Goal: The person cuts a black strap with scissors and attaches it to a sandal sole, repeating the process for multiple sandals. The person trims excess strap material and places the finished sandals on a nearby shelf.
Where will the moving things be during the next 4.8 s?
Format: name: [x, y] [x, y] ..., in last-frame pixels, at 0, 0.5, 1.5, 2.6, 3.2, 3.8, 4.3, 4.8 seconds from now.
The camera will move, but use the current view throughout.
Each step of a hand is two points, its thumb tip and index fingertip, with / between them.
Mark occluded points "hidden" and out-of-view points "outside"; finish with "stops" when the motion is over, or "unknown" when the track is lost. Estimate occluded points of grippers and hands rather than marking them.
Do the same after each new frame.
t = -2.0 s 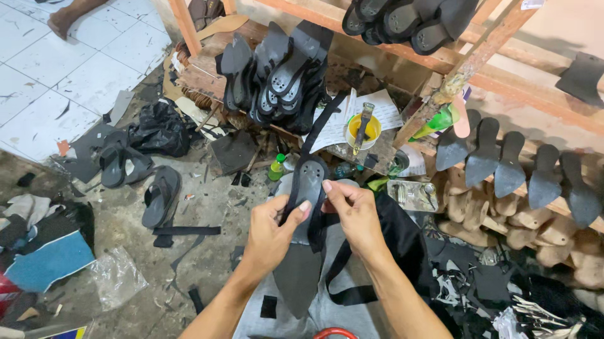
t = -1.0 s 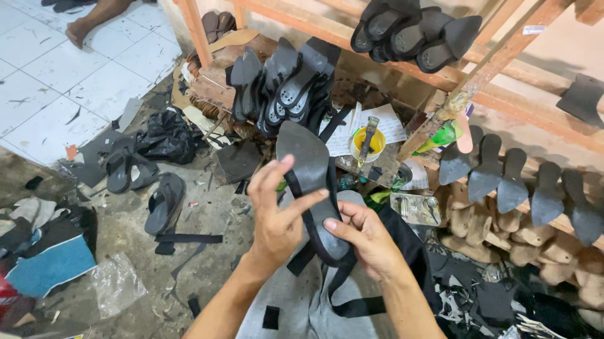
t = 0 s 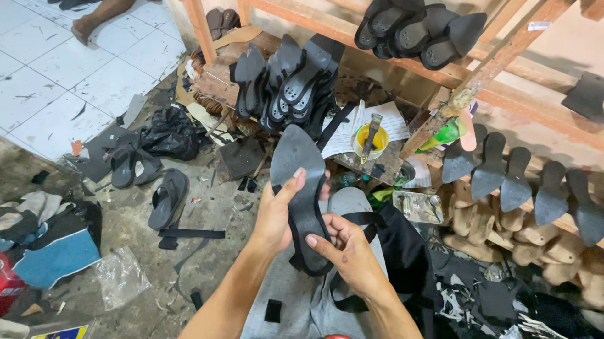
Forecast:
black pointed sandal sole: [304, 198] [315, 208] [286, 188] [316, 219] [303, 205] [301, 198] [317, 208] [329, 178]
left hand: [301, 174]/[315, 169] [311, 178]/[317, 172] [295, 187]/[290, 163] [311, 197]/[319, 198] [292, 178]/[300, 183] [277, 165]/[284, 165] [303, 178]/[307, 179] [326, 175]/[314, 166]
right hand: [309, 238]/[305, 226] [332, 187]/[325, 200] [345, 208]/[329, 218] [331, 184]/[326, 174] [324, 225]/[318, 224] [315, 230]/[313, 227] [328, 191]/[327, 188] [359, 169]/[347, 171]

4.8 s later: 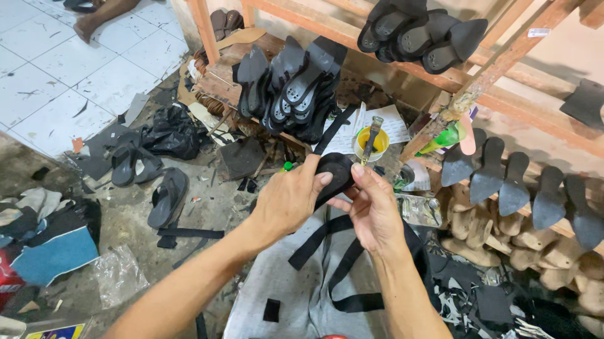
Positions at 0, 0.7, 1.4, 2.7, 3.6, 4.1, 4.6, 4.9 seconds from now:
black pointed sandal sole: [330, 179] [302, 169] [317, 191] [302, 161] [392, 66] [436, 28] stops
long black strap: [343, 266] [343, 266] [343, 266] [343, 266] [343, 266] [350, 242] [363, 245] [378, 245]
left hand: [327, 176]/[316, 167] [279, 144]/[281, 130] [306, 170]/[306, 162] [281, 149]/[322, 150] [312, 255]/[311, 237] [307, 231]/[306, 222] [350, 181]/[355, 178] [383, 178]/[381, 184]
right hand: [360, 171]/[348, 172] [353, 202]/[342, 192] [330, 177]/[329, 179] [326, 212]/[316, 214] [409, 120]/[393, 123] [313, 208]/[301, 184] [379, 208]/[373, 206] [370, 212]/[387, 169]

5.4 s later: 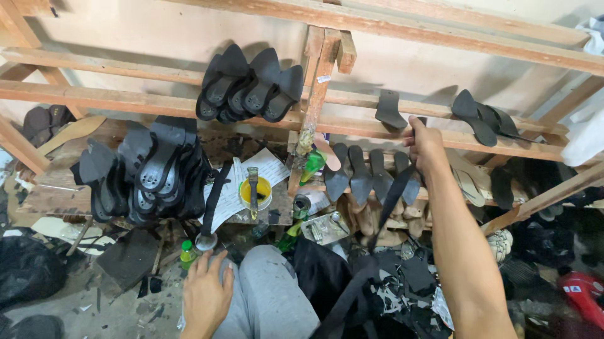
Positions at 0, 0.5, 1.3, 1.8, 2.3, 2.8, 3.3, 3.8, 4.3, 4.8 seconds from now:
black pointed sandal sole: [390, 109] [397, 125] [224, 267] [214, 272] [204, 273] [199, 273] [221, 273] [209, 275] [208, 275] [215, 282]
long black strap: [382, 226] [375, 217] [349, 241] [244, 268] [251, 263] [343, 206] [239, 261] [230, 267] [252, 286] [253, 267]
left hand: [230, 268]/[223, 251] [227, 266]/[221, 248] [191, 257]/[229, 237] [214, 283]/[227, 263] [202, 268]/[215, 256] [209, 270]/[206, 259] [219, 269]/[222, 249] [224, 270]/[211, 247] [220, 272]/[209, 251] [222, 275]/[212, 262]
right hand: [411, 113]/[407, 128] [413, 149]/[414, 153] [383, 179]/[365, 159] [244, 249]/[239, 235] [240, 263]/[231, 247] [360, 144]/[357, 123] [246, 266]/[244, 253] [236, 277]/[233, 261] [232, 272]/[229, 261] [229, 268]/[236, 257]

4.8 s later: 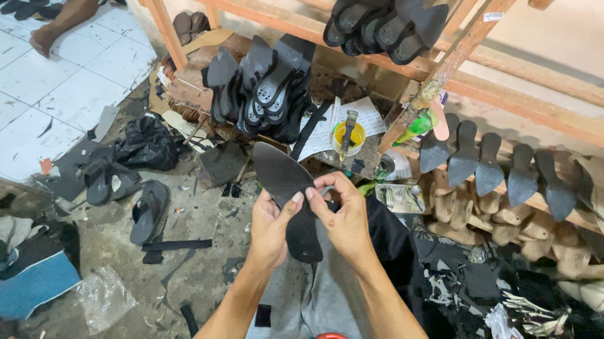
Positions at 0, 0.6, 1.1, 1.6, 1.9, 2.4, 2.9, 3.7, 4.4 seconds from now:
black pointed sandal sole: [293, 200] [290, 194] [284, 187] [260, 177] [253, 177] [312, 262] [294, 237] [300, 219] [294, 217]
long black strap: [330, 200] [328, 209] [329, 212] [312, 212] [309, 212] [330, 208] [341, 164] [320, 206] [340, 220]
left hand: [297, 198]/[291, 184] [279, 172]/[319, 178] [275, 166]/[305, 174] [242, 149]/[272, 155] [230, 150]/[260, 152] [298, 213]/[317, 207] [304, 199]/[308, 196] [289, 174]/[293, 171] [273, 170]/[302, 185]
right hand: [306, 194]/[314, 187] [311, 214]/[315, 191] [317, 214]/[316, 204] [321, 231]/[317, 217] [319, 234]/[317, 217] [361, 193]/[350, 182] [365, 177]/[354, 163] [320, 216]/[315, 194] [315, 219]/[314, 211]

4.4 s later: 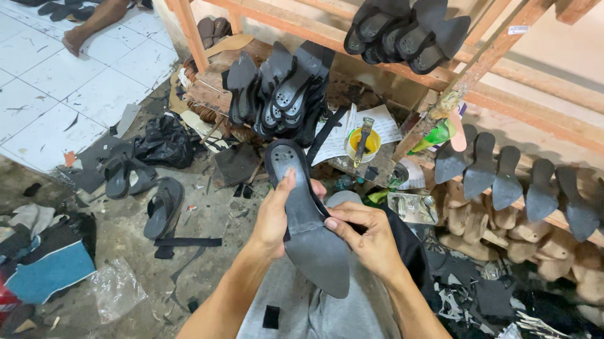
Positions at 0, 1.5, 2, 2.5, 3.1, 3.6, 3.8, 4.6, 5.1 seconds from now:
black pointed sandal sole: [306, 220] [316, 243] [312, 234] [297, 207] [301, 213] [293, 216] [291, 215] [287, 210] [307, 215]
long black strap: [351, 226] [358, 220] [348, 207] [343, 187] [344, 191] [350, 203] [353, 214] stops
red-handled scissors: outside outside hidden hidden [353, 262] [343, 250] [347, 247] [342, 256] [337, 338]
left hand: [287, 173]/[315, 189] [317, 208]/[340, 212] [336, 214]/[347, 205] [305, 181]/[315, 202] [318, 198]/[322, 179] [315, 201]/[316, 181] [311, 199]/[313, 180] [304, 196]/[308, 180] [309, 198]/[323, 184]
right hand: [326, 224]/[326, 216] [366, 221]/[355, 206] [373, 211]/[354, 198] [341, 333]/[342, 329] [363, 274]/[341, 287] [330, 271]/[349, 259] [331, 267]/[352, 249] [338, 271]/[345, 273] [325, 261]/[324, 247]

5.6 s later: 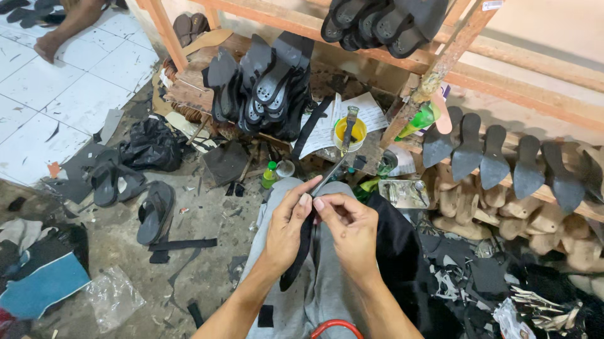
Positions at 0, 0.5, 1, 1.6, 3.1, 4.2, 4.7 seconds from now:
black pointed sandal sole: [308, 217] [323, 221] [327, 218] [318, 224] [300, 262] [289, 218] [299, 175]
left hand: [309, 198]/[319, 181] [306, 198]/[321, 206] [303, 209]/[328, 206] [308, 210]/[317, 211] [312, 234]/[318, 240] [282, 180]/[290, 181] [282, 193]/[284, 164]
right hand: [319, 205]/[317, 205] [339, 178]/[336, 178] [343, 173]/[339, 171] [318, 181]/[318, 178] [337, 203]/[339, 207] [296, 222]/[294, 202] [317, 223]/[311, 202]

